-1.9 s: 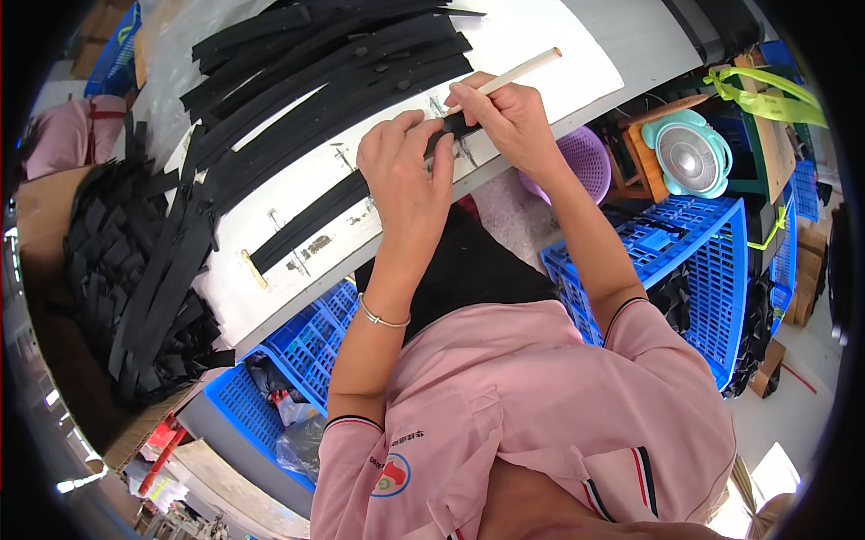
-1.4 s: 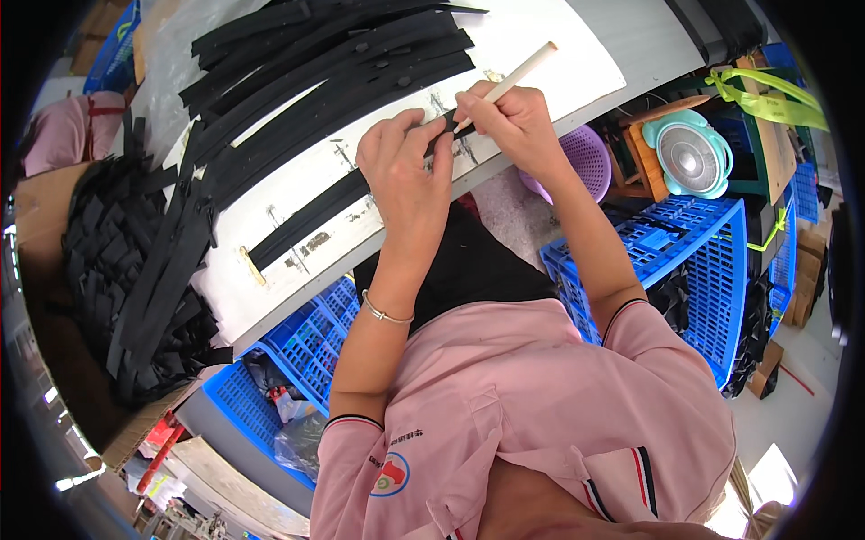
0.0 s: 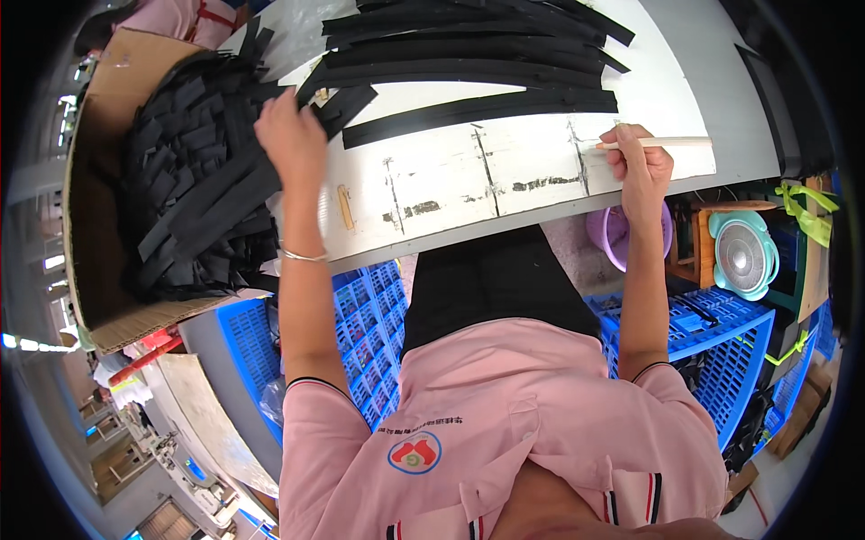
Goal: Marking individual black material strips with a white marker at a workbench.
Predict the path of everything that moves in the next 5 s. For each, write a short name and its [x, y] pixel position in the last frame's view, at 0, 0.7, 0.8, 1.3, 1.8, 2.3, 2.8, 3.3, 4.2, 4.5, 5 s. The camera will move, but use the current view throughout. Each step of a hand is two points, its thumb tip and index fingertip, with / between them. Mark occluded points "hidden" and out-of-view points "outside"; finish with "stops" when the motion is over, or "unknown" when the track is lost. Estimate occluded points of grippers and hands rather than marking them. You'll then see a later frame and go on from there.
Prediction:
white marking pencil: [654, 143] [639, 172] [611, 201] [628, 204] [631, 205] [459, 162] [450, 166] [451, 169] [545, 144] stops
black zipper strip: [264, 173] [444, 171] [458, 176] [486, 170] stops
left hand: [304, 109]/[294, 88] [478, 189]/[480, 163] [490, 194]/[493, 168] [465, 221]/[445, 184] [431, 232]/[397, 199] [438, 230]/[402, 197] [440, 229]/[396, 198] [440, 230]/[397, 198] [431, 235]/[390, 200] [483, 208]/[466, 177] [478, 191]/[478, 181]
right hand: [619, 128]/[603, 138] [617, 132]/[611, 108] [588, 163]/[592, 139] [611, 180]/[616, 149] [614, 170]/[617, 138] [414, 173]/[408, 173] [405, 177]/[409, 177] [409, 188]/[413, 191] [502, 142]/[500, 152] [496, 143]/[495, 152] [499, 154]/[500, 166]

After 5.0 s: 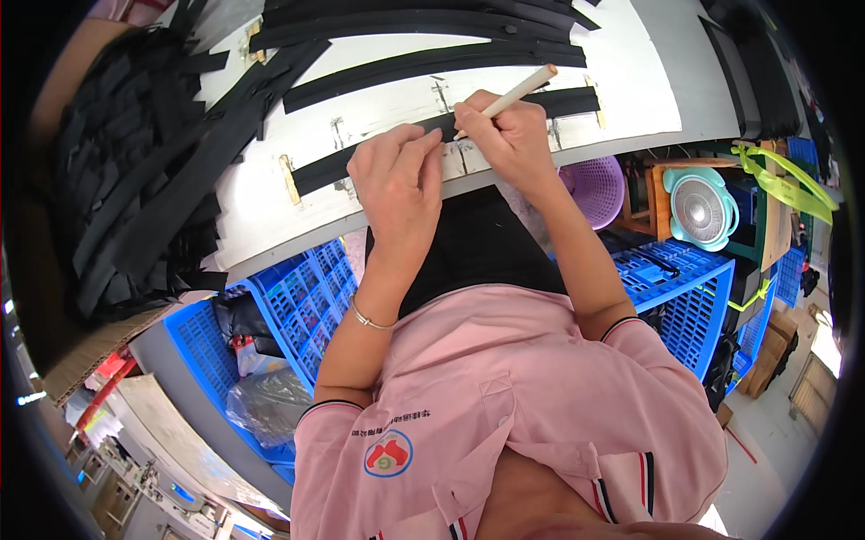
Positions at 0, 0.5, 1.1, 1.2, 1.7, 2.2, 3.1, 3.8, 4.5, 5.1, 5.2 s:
white marking pencil: [506, 101] [611, 81] [593, 82] [591, 83] [592, 86] [609, 100] [550, 59] [541, 40] [572, 152] [608, 145] [605, 149]
black zipper strip: [434, 61] [434, 61] [434, 61] [434, 61] [434, 61] [434, 61] [426, 40] hidden hidden hidden hidden
black zipper strip: [445, 130] [444, 128] [432, 132] [433, 133] [431, 129] [442, 125] [427, 50] [462, 49] hidden hidden hidden
black zipper strip: hidden hidden hidden hidden hidden hidden [349, 166] [378, 150] [421, 126] [438, 123] [436, 123]
left hand: [436, 150]/[436, 139] [427, 155]/[429, 141] [522, 117]/[522, 101] [522, 117]/[522, 102] [523, 115]/[524, 100] [428, 95]/[424, 65] [382, 142]/[385, 132] [406, 154]/[411, 140] [443, 172]/[424, 132] [367, 196]/[329, 164] [364, 196]/[332, 162]
right hand: [460, 108]/[460, 123] [578, 74]/[564, 90] [558, 75]/[543, 84] [555, 75]/[542, 83] [554, 86]/[547, 102] [571, 84]/[554, 85] [521, 42]/[531, 25] [490, 15]/outside [541, 132]/[547, 101] [581, 116]/[578, 91] [578, 110]/[572, 83]

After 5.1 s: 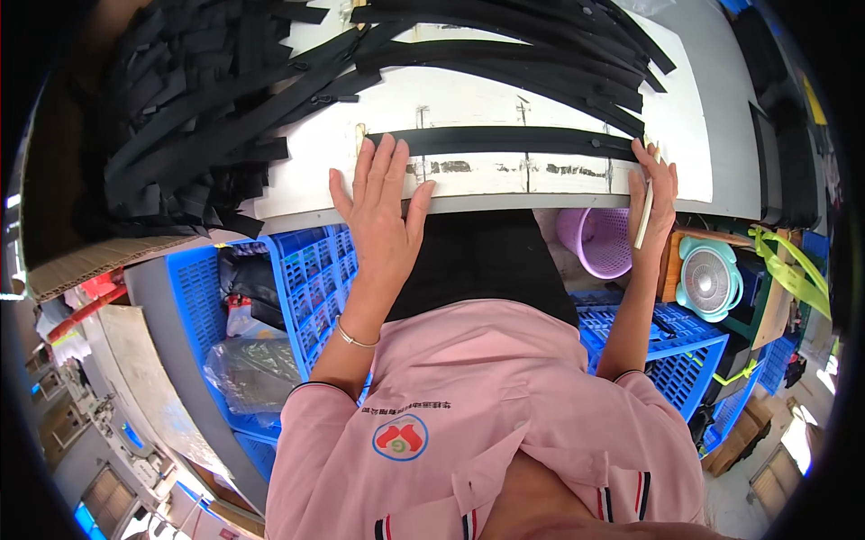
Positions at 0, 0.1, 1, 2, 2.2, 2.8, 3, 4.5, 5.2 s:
white marking pencil: [649, 201] [648, 204] [494, 124] [589, 130] [591, 132] [593, 134] [587, 133] [653, 147] [663, 163]
right hand: [633, 170]/[635, 147] [634, 163]/[636, 138] [440, 122]/[439, 123] [550, 112]/[538, 119] [549, 115]/[537, 121] [549, 117]/[541, 128] [542, 126]/[535, 136] [621, 128]/[609, 135] [635, 132]/[623, 127]

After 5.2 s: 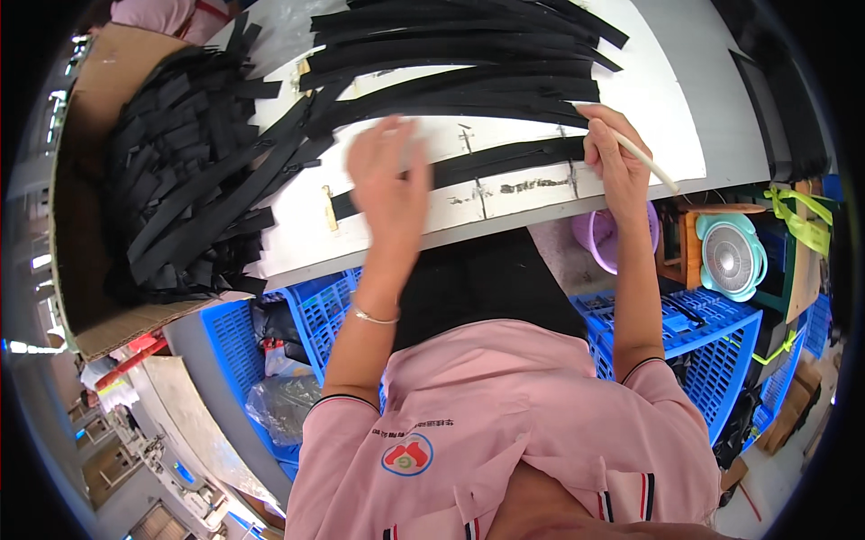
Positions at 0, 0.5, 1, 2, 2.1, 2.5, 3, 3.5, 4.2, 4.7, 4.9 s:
white marking pencil: [631, 148] [564, 85] [568, 82] [604, 201] [607, 201] [613, 195] [446, 162] [439, 166] [521, 146] [537, 138] [537, 138]
black zipper strip: [468, 166] [446, 101] [455, 91] hidden hidden hidden hidden hidden hidden hidden hidden
black zipper strip: hidden [234, 203] [316, 179] [469, 165] [473, 163] [473, 165] stops
left hand: [418, 148]/[413, 126] [287, 148]/[276, 138] [347, 166]/[349, 153] [425, 223]/[404, 191] [414, 226]/[393, 194] [409, 230]/[378, 200] [415, 230]/[382, 200] [415, 230]/[381, 202] [411, 232]/[380, 203] [410, 233]/[381, 201] [436, 219]/[411, 184]
right hand: [591, 123]/[579, 121] [519, 97]/[545, 51] [525, 90]/[553, 47] [590, 172]/[594, 150] [596, 171]/[596, 150] [597, 159]/[597, 135] [394, 174]/[396, 172] [393, 179]/[395, 176] [464, 152]/[460, 159] [488, 137]/[486, 143] [486, 138]/[485, 143]

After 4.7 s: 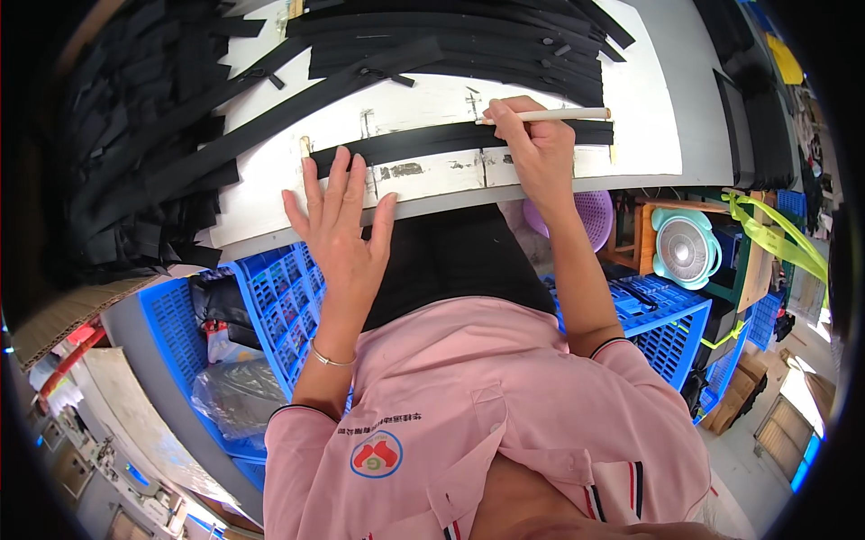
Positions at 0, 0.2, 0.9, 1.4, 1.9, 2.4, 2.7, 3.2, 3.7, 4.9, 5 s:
white marking pencil: [543, 115] [544, 115] [536, 115] [592, 183] [586, 185] [600, 187] [620, 129] [615, 132] [620, 133] [570, 198] [573, 197]
black zipper strip: [466, 135] [467, 136] [467, 134] [465, 133] [464, 137] [463, 135] [457, 137] [456, 137] [461, 137] [461, 100] [461, 100]
black zipper strip: [257, 131] [257, 131] [257, 131] [257, 131] [257, 131] [257, 131] [257, 131] [257, 131] [257, 131] [420, 149] [422, 149]
left hand: [392, 199]/[365, 161] [426, 185]/[405, 144] [463, 151]/[463, 141] [455, 151]/[457, 142] [555, 155]/[568, 130] [543, 142]/[547, 135] [546, 143]/[551, 134] [548, 143]/[550, 135] [543, 145]/[550, 129] [502, 137]/[506, 120] [500, 137]/[504, 120]
right hand: [494, 106]/[487, 113] [492, 107]/[486, 112] [492, 120]/[484, 132] [574, 152]/[589, 126] [572, 154]/[583, 132] [581, 146]/[595, 122] [578, 114]/[570, 114] [578, 116]/[571, 123] [582, 123]/[571, 134] [553, 171]/[565, 153] [553, 175]/[565, 156]

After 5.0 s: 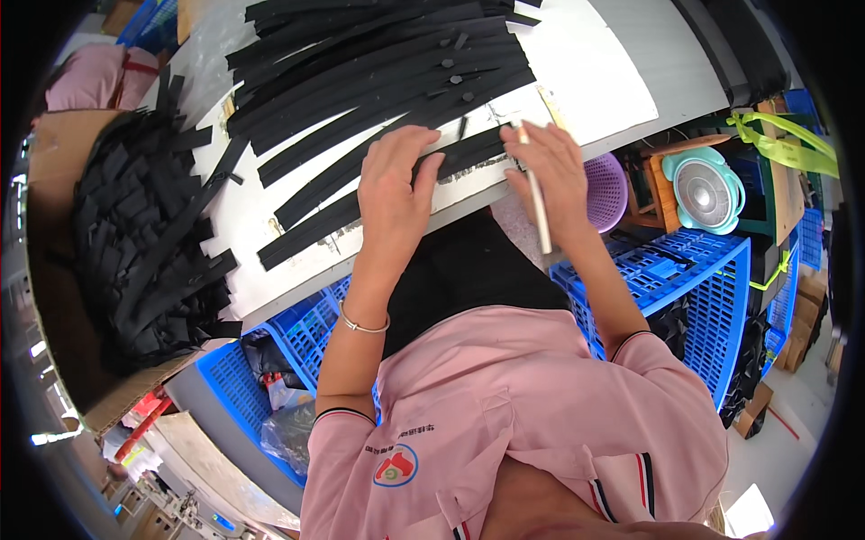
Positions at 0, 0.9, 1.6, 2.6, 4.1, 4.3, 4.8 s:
white marking pencil: [534, 189] [585, 160] [377, 174] [437, 148] [482, 133] [582, 152] [566, 177]
black zipper strip: [383, 189] [404, 171] [414, 165] [418, 164] [413, 167] [403, 172] [406, 173]
left hand: [436, 158]/[433, 140] [356, 246]/[321, 224] [361, 243]/[325, 222] [357, 247]/[325, 223] [410, 204]/[404, 183] [407, 205]/[400, 184] [518, 160]/[524, 114]
right hand: [509, 172]/[509, 151] [561, 129]/[553, 110] [333, 194]/[335, 191] [385, 163]/[380, 175] [425, 150]/[426, 161] [525, 119]/[523, 102] [530, 138]/[530, 121]

